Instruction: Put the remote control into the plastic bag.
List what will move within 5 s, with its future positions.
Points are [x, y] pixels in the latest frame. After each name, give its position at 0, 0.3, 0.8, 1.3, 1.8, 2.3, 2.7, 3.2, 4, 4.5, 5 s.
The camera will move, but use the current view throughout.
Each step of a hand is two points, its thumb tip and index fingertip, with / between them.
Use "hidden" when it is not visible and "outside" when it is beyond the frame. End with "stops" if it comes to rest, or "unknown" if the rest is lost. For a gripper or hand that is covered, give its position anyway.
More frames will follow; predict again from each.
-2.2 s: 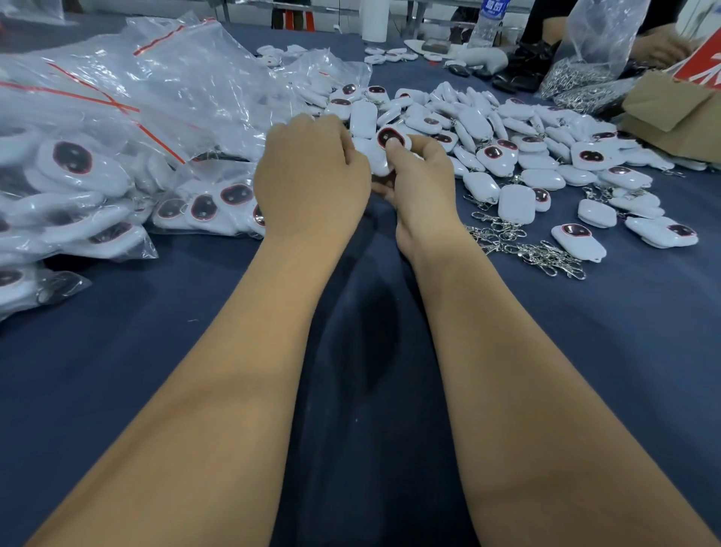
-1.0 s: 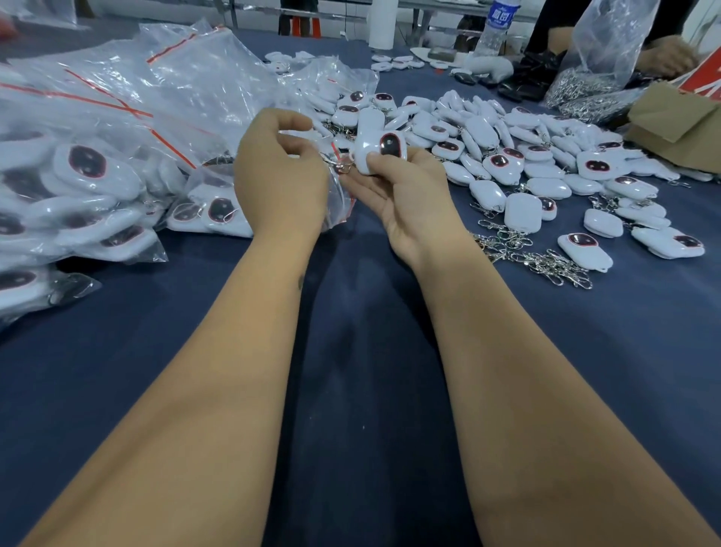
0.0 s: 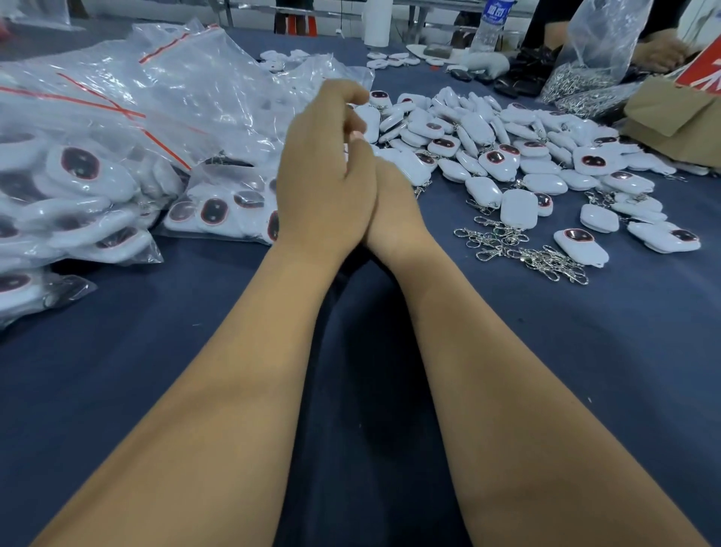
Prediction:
clear zip bag full of remotes: [232, 205] [232, 205] [232, 205] [232, 205] [232, 205] [232, 205] [232, 205] [232, 205] [232, 205] [218, 202] [299, 204]
white keychain remote: [410, 168] [409, 168] [383, 176] [368, 175] [364, 178] [360, 179] [357, 179] [364, 179] [404, 168] [365, 146] [325, 192]
left hand: [346, 141]/[362, 99] [360, 126]/[373, 121] [369, 189]/[369, 140] [367, 183]/[378, 158] [351, 150]/[363, 147] [353, 165]/[365, 160] [346, 179]/[363, 157] [361, 183]/[378, 160] [351, 173]/[345, 144] [307, 158]/[319, 146] [298, 123]/[312, 96]
right hand: [340, 185]/[331, 203] [394, 192]/[398, 198] [399, 175]/[404, 169] [363, 173]/[365, 161] [364, 204]/[355, 192] [358, 206]/[348, 198] [362, 179]/[351, 185] [362, 174]/[363, 184] [403, 165]/[401, 167] [349, 162]/[363, 147] [342, 187]/[324, 171]

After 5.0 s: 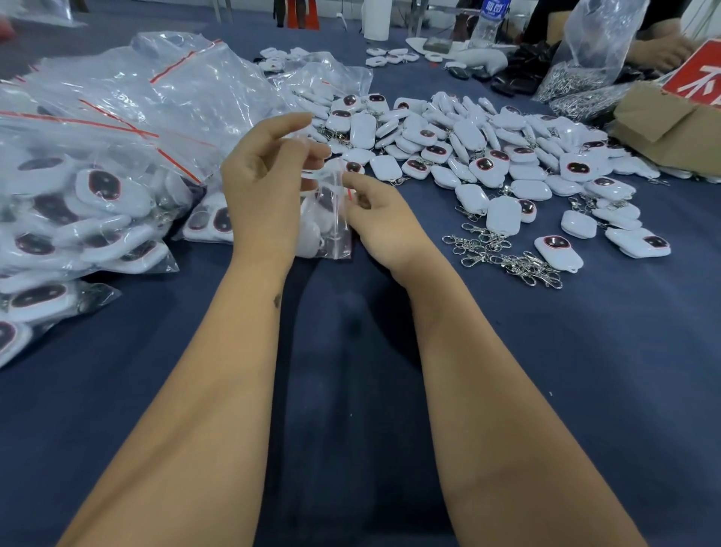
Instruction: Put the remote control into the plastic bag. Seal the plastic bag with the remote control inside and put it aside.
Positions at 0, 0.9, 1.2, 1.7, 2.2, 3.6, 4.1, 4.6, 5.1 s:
clear zip bag full of remotes: [300, 219] [349, 221] [349, 220] [377, 230] [363, 234] [349, 241] stops
left hand: [298, 147]/[311, 124] [295, 185]/[299, 178] [293, 185]/[307, 190] [338, 153]/[351, 177] [341, 171]/[363, 180] [345, 177]/[356, 180] [316, 162]/[328, 175] [306, 158]/[323, 166] [309, 165]/[318, 171]
right hand: [339, 199]/[322, 183] [401, 206]/[384, 195] [403, 223]/[380, 215] [427, 189]/[440, 134] [407, 174]/[406, 152] [385, 171]/[385, 176] [388, 174]/[389, 176] [398, 173]/[390, 178] [391, 174]/[385, 178]

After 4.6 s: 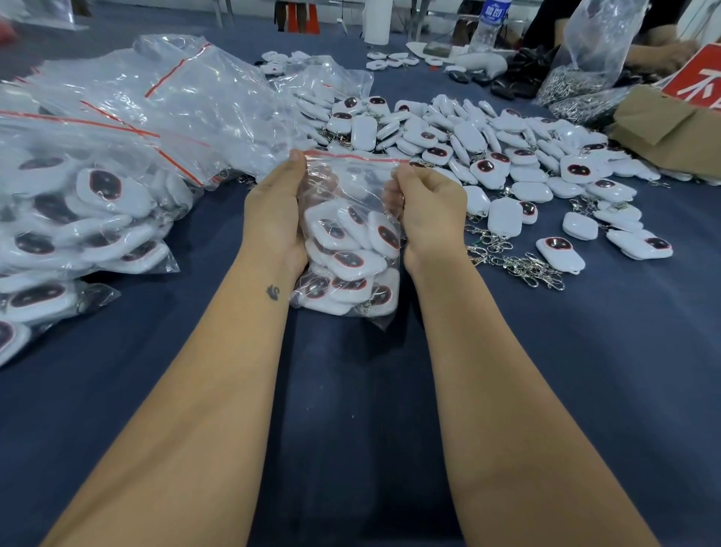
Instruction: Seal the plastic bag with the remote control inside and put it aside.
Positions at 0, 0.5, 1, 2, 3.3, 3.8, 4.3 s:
left hand: [307, 159]/[324, 167] [310, 166]/[319, 172] [307, 164]/[310, 168] [345, 179]/[345, 187] [341, 202]/[351, 199] [348, 201]/[361, 201] [357, 202]/[376, 195]
right hand: [399, 175]/[392, 179] [392, 175]/[386, 179] [372, 182]/[375, 179] [375, 190]/[369, 179] [360, 175]/[357, 177] stops

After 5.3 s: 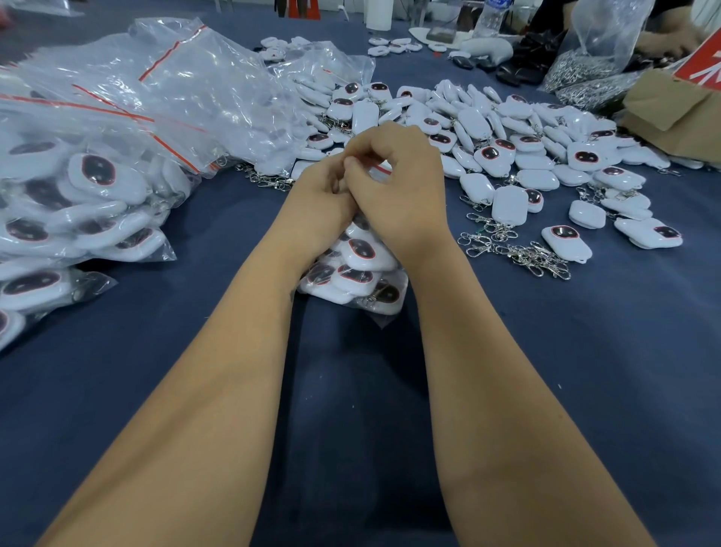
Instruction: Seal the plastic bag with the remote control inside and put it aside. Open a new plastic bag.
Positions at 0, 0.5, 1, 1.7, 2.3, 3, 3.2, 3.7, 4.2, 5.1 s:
clear zip bag full of remotes: [355, 240] [355, 237] [357, 237] [354, 229] [358, 223] [21, 117] [1, 170] stops
clear zip bag with red strip: hidden hidden hidden hidden hidden hidden hidden [246, 128] [289, 163] [289, 135]
left hand: [354, 197]/[386, 171] [351, 166]/[362, 159] [348, 161]/[354, 162] [299, 154]/[302, 153] [340, 168]/[354, 172] outside outside [266, 148]/[272, 127] [264, 138]/[250, 121] [286, 162]/[287, 114]
right hand: [354, 163]/[340, 162] [363, 162]/[353, 164] [365, 165]/[379, 135] [378, 177]/[397, 150] [396, 153]/[402, 151] [14, 62]/[97, 71] outside/[20, 100] [273, 195]/[271, 195] [318, 185]/[327, 192] [371, 167]/[362, 144]

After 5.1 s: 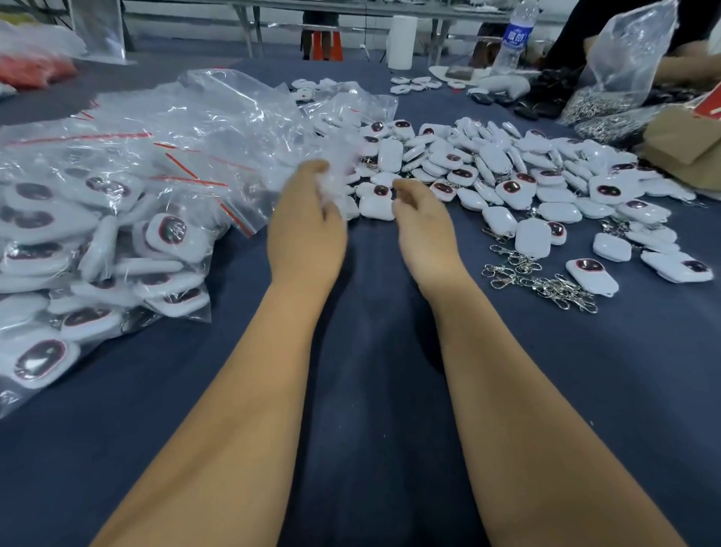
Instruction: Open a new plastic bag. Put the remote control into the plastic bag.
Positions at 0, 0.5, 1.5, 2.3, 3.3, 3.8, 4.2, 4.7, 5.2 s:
clear zip bag with red strip: [324, 175] [344, 207] [336, 186] [329, 189] [331, 188] [334, 186] [335, 187] [338, 185] [354, 184]
white keychain remote: [377, 202] [407, 218] [395, 190] [366, 205] [372, 212] [372, 215] [373, 215] [373, 215] [391, 207]
left hand: [321, 199]/[323, 157] [380, 231]/[365, 252] [307, 207]/[311, 161] [335, 200]/[356, 192] [355, 210]/[382, 207] [363, 218]/[384, 204] [363, 214]/[383, 202] [358, 215]/[377, 200] [357, 201]/[354, 170]
right hand: [398, 203]/[389, 181] [404, 231]/[408, 223] [416, 191]/[396, 198] [372, 221]/[376, 210] [372, 210]/[368, 207] [370, 206]/[366, 214] [372, 206]/[367, 211] [372, 213]/[371, 212] [389, 201]/[390, 205]

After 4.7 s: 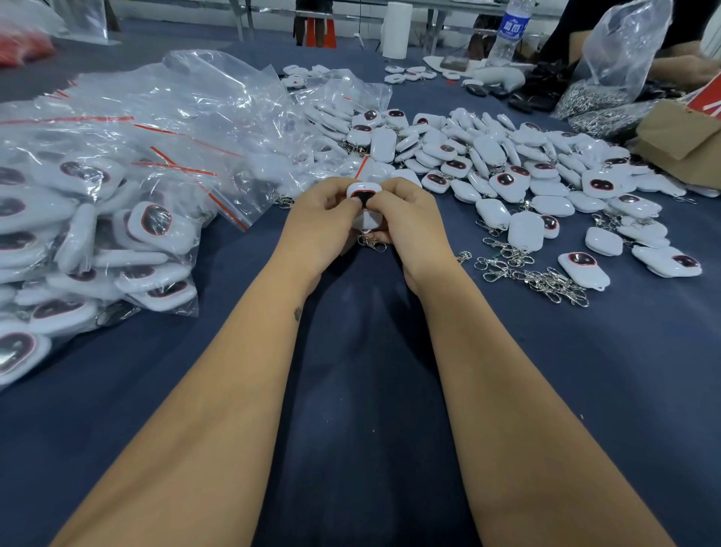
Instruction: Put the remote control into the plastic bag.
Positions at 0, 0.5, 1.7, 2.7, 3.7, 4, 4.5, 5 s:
clear zip bag with red strip: [329, 173] [345, 172] [360, 196] [345, 198] [348, 196] [339, 194] [359, 199] [344, 200]
white keychain remote: [365, 205] [384, 197] [421, 185] [367, 175] [355, 211] [343, 211] [360, 215] hidden
white keychain remote: [493, 213] [493, 213] [493, 213] [493, 213] [493, 213] [499, 215] [413, 208] [382, 186]
left hand: [350, 205]/[369, 190] [348, 189]/[345, 158] [357, 198]/[373, 178] [341, 208]/[344, 226] [352, 205]/[352, 224] [321, 192]/[334, 206] [362, 205]/[373, 209] [338, 209]/[362, 200]
right hand: [364, 202]/[363, 202] [381, 191]/[382, 195] [396, 198]/[407, 183] [358, 195]/[366, 174] [409, 199]/[393, 192] [433, 225]/[458, 206] [415, 205]/[414, 201] [388, 193]/[375, 181]

